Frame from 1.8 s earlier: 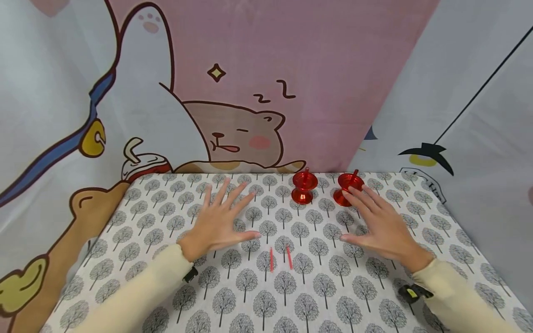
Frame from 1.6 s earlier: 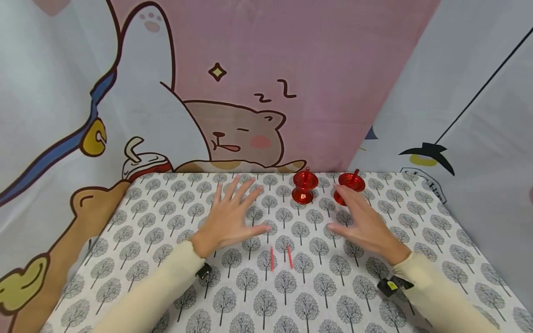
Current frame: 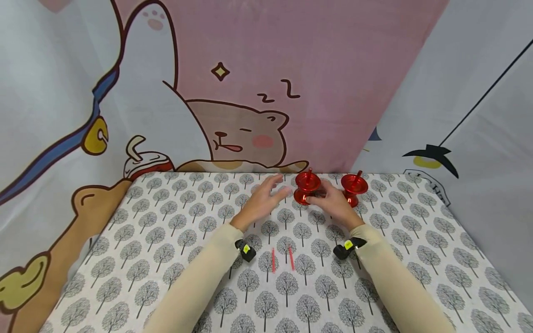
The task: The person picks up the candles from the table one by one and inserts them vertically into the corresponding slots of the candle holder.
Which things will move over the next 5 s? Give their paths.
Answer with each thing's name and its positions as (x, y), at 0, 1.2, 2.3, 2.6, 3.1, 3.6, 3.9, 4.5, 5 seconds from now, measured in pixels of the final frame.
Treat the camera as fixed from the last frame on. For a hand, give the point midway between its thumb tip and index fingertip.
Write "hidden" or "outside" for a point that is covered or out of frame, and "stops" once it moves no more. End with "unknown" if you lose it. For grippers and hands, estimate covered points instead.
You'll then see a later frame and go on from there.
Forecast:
red candle holder: (306, 187) (304, 188) (293, 195) (291, 199) (288, 206) (284, 213) (283, 219) (280, 224) (280, 224)
left hand: (293, 180) (301, 186) (294, 192) (291, 196) (287, 204) (283, 213) (280, 218) (284, 217) (286, 218)
right hand: (314, 191) (311, 196) (303, 204) (301, 208) (300, 216) (297, 224) (295, 229) (294, 234) (302, 248)

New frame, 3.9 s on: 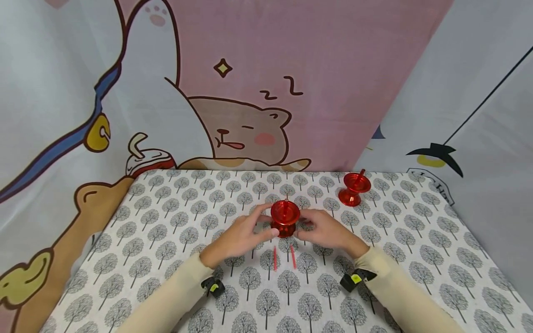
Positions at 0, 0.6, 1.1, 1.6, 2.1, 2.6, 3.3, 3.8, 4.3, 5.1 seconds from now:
thin red candle: (293, 257) (293, 257) (293, 257) (292, 253) (296, 251) (297, 254) (296, 257) (299, 246) (310, 233) (313, 215)
right hand: (297, 227) (296, 233) (304, 247) (299, 261) (305, 259) (307, 260) (309, 259) (309, 251) (316, 238) (317, 213)

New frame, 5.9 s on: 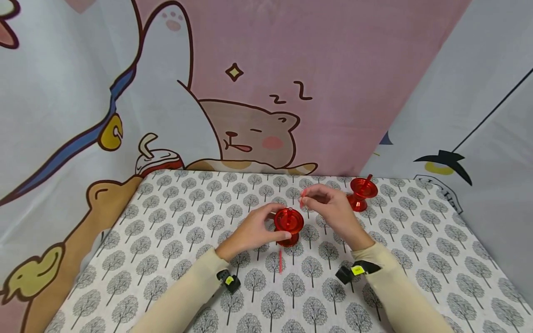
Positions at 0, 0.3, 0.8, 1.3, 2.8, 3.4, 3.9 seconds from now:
thin red candle: (302, 199) (296, 196) (295, 196) (294, 198) (290, 201) stops
right hand: (308, 199) (302, 197) (300, 197) (298, 199) (296, 202) stops

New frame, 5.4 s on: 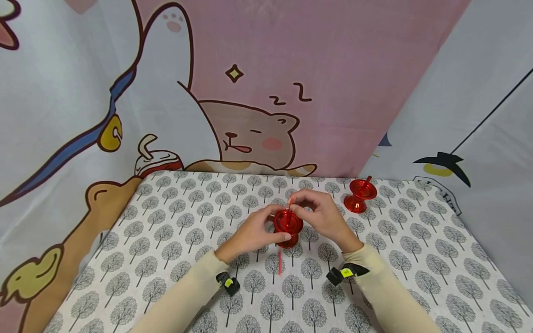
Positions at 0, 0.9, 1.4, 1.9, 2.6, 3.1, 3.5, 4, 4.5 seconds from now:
red candle holder: (288, 226) (288, 226) (288, 226) (288, 225) (284, 223) (277, 219) stops
thin red candle: (290, 203) (291, 204) (291, 203) (291, 203) (286, 200) (279, 195) stops
left hand: (294, 222) (294, 222) (294, 222) (295, 223) (288, 219) (283, 214) (280, 213) (277, 198) (279, 191)
right hand: (296, 207) (297, 209) (299, 210) (302, 217) (297, 219) (292, 215) (291, 213) (303, 201) (329, 194)

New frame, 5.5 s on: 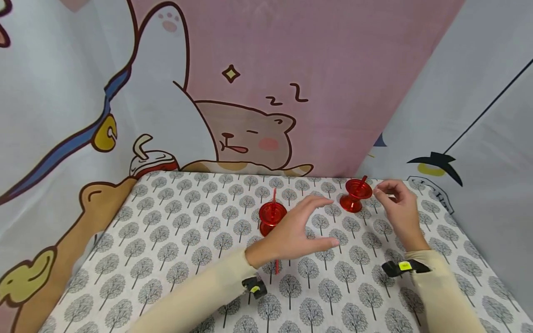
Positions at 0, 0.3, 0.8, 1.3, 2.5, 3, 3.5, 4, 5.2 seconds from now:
red candle holder: (356, 194) (356, 194) (357, 195) (357, 195) (345, 209) (338, 216) (329, 223) (319, 226) (315, 225)
left hand: (342, 219) (348, 214) (351, 205) (352, 202) (350, 211) (345, 216) (335, 225) (323, 227) (313, 223)
right hand: (383, 188) (379, 185) (368, 187) (365, 188) (353, 207) (345, 214) (335, 221) (325, 223) (340, 234)

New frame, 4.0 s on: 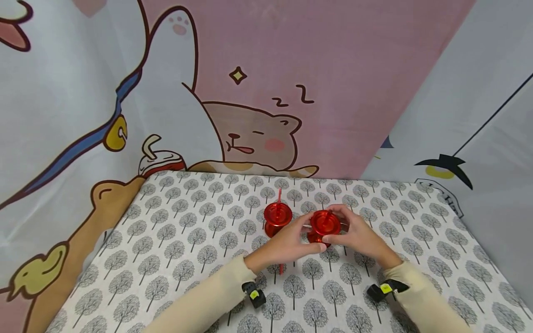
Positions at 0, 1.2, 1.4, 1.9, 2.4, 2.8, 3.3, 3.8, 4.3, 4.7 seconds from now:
thin red candle: (281, 268) (281, 268) (281, 268) (281, 268) (283, 262) (287, 261) (290, 260) (300, 264) (306, 267) (317, 265)
left hand: (327, 228) (318, 223) (317, 222) (308, 228) (296, 236) (300, 237) (308, 228) (314, 219) (316, 216) (317, 215)
right hand: (330, 224) (345, 235) (324, 257) (295, 268) (289, 265) (296, 265) (304, 264) (310, 267) (317, 270) (329, 267)

